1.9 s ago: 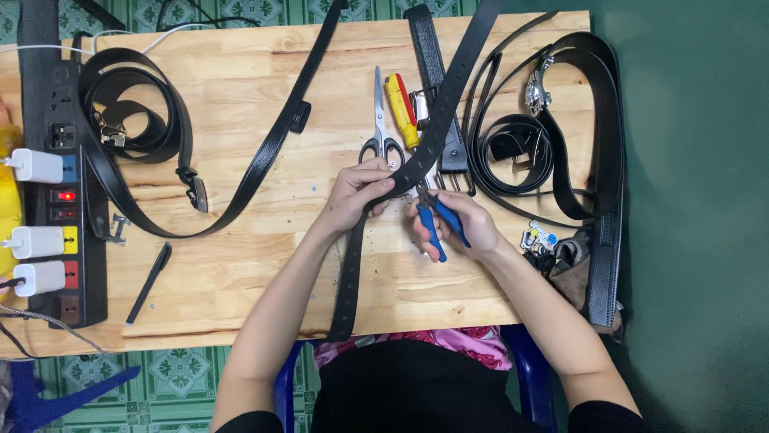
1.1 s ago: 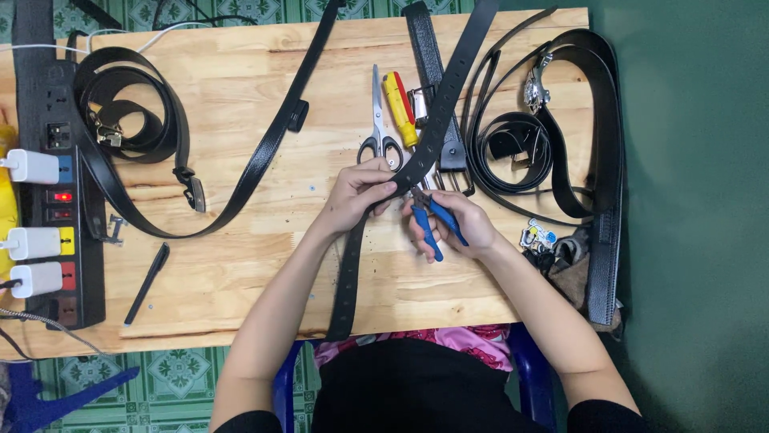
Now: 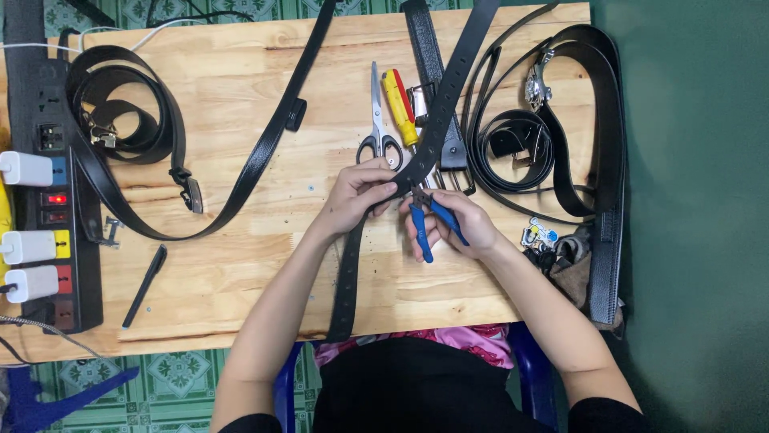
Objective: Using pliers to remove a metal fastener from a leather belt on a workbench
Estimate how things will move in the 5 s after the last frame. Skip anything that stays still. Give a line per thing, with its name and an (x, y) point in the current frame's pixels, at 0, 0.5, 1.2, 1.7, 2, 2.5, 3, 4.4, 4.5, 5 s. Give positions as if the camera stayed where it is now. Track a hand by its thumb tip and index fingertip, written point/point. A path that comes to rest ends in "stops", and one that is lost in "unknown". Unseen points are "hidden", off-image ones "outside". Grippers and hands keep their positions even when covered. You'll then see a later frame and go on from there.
blue-handled pliers: (428, 216) (435, 219) (449, 190) (453, 192) (455, 189) (429, 215) stops
left hand: (396, 182)/(407, 188) (397, 179)/(409, 185) (408, 197)/(409, 183) (411, 218)/(411, 194) (411, 196)/(417, 180) (403, 191)/(413, 179) (402, 195)/(411, 185) (404, 200)/(412, 182) (404, 200)/(411, 182) (400, 193)/(408, 181)
right hand: (434, 195)/(400, 205) (437, 194)/(407, 213) (426, 198)/(426, 174) (428, 203)/(423, 167) (451, 183)/(426, 174) (438, 195)/(401, 214) (436, 191)/(407, 220) (438, 192)/(405, 220) (439, 192)/(408, 218) (434, 196)/(400, 216)

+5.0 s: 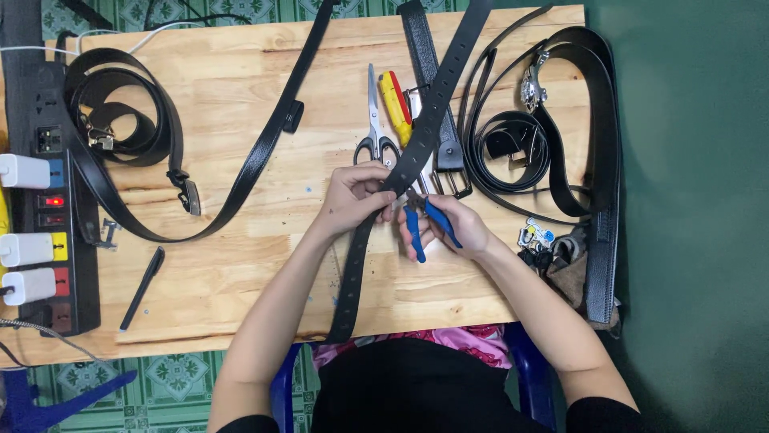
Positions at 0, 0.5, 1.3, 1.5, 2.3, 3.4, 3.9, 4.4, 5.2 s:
black perforated leather belt strap: (410, 164) (414, 166) (425, 172) (427, 173) (418, 171) (429, 175) stops
left hand: (397, 194)/(404, 183) (394, 197)/(401, 186) (387, 200)/(397, 191) (386, 199)/(399, 194) (384, 202)/(398, 190) (386, 202)/(404, 192) (385, 200)/(404, 184) (389, 207)/(403, 194) (385, 203)/(400, 198)
right hand: (431, 197)/(397, 217) (433, 199)/(396, 216) (427, 207)/(406, 233) (424, 208)/(412, 244) (428, 204)/(396, 223) (428, 211)/(413, 240) (436, 209)/(413, 244) (433, 208)/(409, 231) (428, 208)/(425, 244)

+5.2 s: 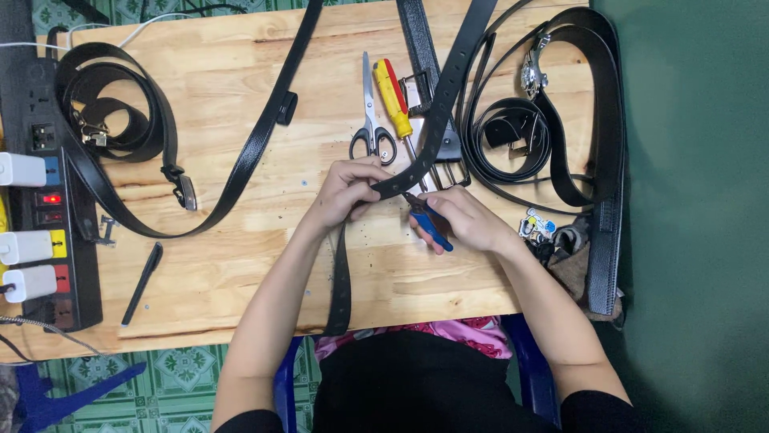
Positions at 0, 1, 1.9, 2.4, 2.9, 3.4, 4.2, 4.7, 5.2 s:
left hand: (380, 195)/(394, 190) (390, 190)/(393, 196) (389, 191)/(390, 198) (392, 194)/(391, 202) (390, 190)/(387, 200) (391, 193)/(392, 198) (395, 199)/(393, 205) (386, 187)/(389, 195) (391, 193)/(393, 193)
right hand: (422, 200)/(420, 237) (424, 197)/(405, 226) (422, 200)/(407, 229) (418, 205)/(419, 238) (422, 207)/(420, 236) (420, 205)/(414, 234) (423, 208)/(432, 233) (419, 206)/(422, 238) (422, 204)/(413, 233)

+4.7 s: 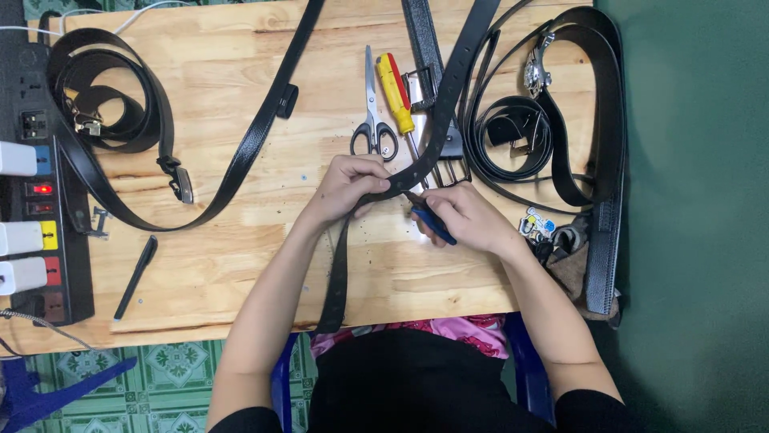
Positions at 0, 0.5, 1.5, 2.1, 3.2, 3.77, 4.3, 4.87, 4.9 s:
left hand: (390, 183)/(392, 191) (394, 189)/(396, 189) (396, 183)/(402, 178) stops
right hand: (423, 202)/(426, 234) (426, 201)/(416, 229) (423, 196)/(399, 226) (434, 192)/(395, 215) (437, 188)/(410, 228) (446, 192)/(420, 227) (438, 195)/(403, 223) (440, 194)/(401, 210) (440, 194)/(401, 209)

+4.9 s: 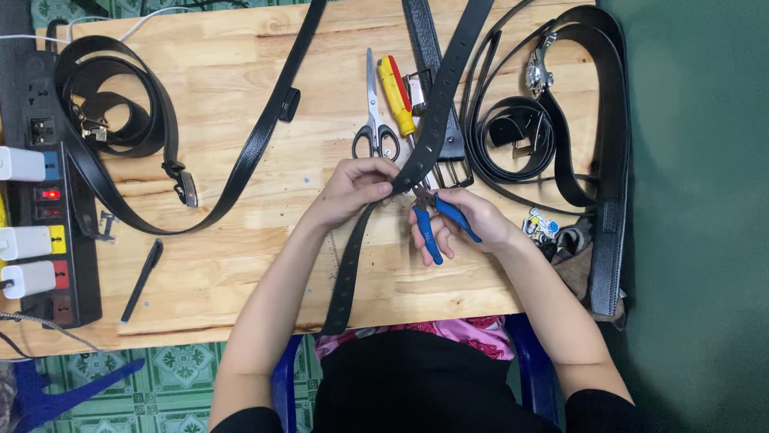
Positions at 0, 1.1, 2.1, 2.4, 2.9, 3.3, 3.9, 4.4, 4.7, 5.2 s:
left hand: (393, 187)/(402, 177) (402, 206)/(407, 180) (401, 199)/(405, 184) (398, 195)/(404, 182) (394, 191)/(400, 184) (393, 189)/(399, 185) (394, 189)/(399, 187) (392, 188)/(397, 187) (393, 188)/(400, 185) (397, 196)/(405, 182)
right hand: (441, 196)/(402, 212) (431, 204)/(401, 217) (429, 206)/(406, 225) (430, 208)/(405, 226) (426, 205)/(403, 224) (430, 207)/(407, 227) (432, 204)/(408, 222) (433, 200)/(405, 215) (436, 198)/(404, 210) (434, 205)/(412, 225)

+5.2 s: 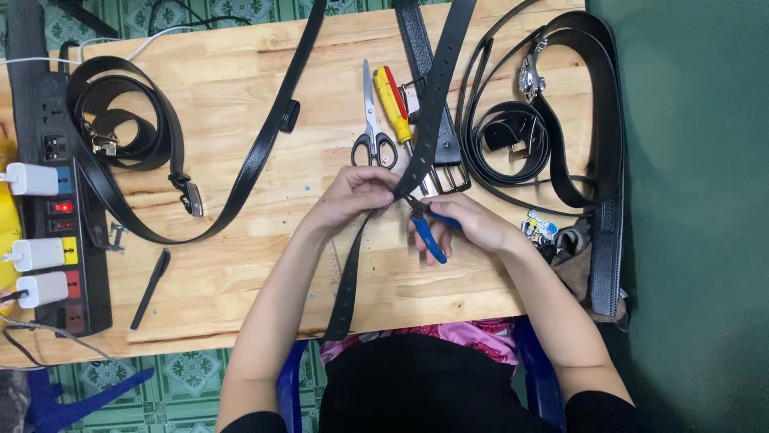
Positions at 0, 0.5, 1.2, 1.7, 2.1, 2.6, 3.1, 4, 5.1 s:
blue-handled pliers: (429, 223) (427, 226) (423, 222) (425, 220) (423, 216) (428, 216) (427, 211) (421, 217) (413, 232)
left hand: (394, 199)/(401, 186) (395, 204)/(400, 187) (408, 212)/(406, 176) (412, 209)/(403, 170) (413, 208)/(398, 171) (412, 198)/(397, 162) (398, 187)/(394, 170) stops
right hand: (430, 207)/(409, 227) (424, 212)/(417, 237) (424, 209)/(416, 231) (426, 205)/(416, 228) (423, 203)/(414, 227) (425, 205)/(422, 233) (428, 197)/(415, 224) (422, 203)/(408, 226) (413, 217)/(380, 226)

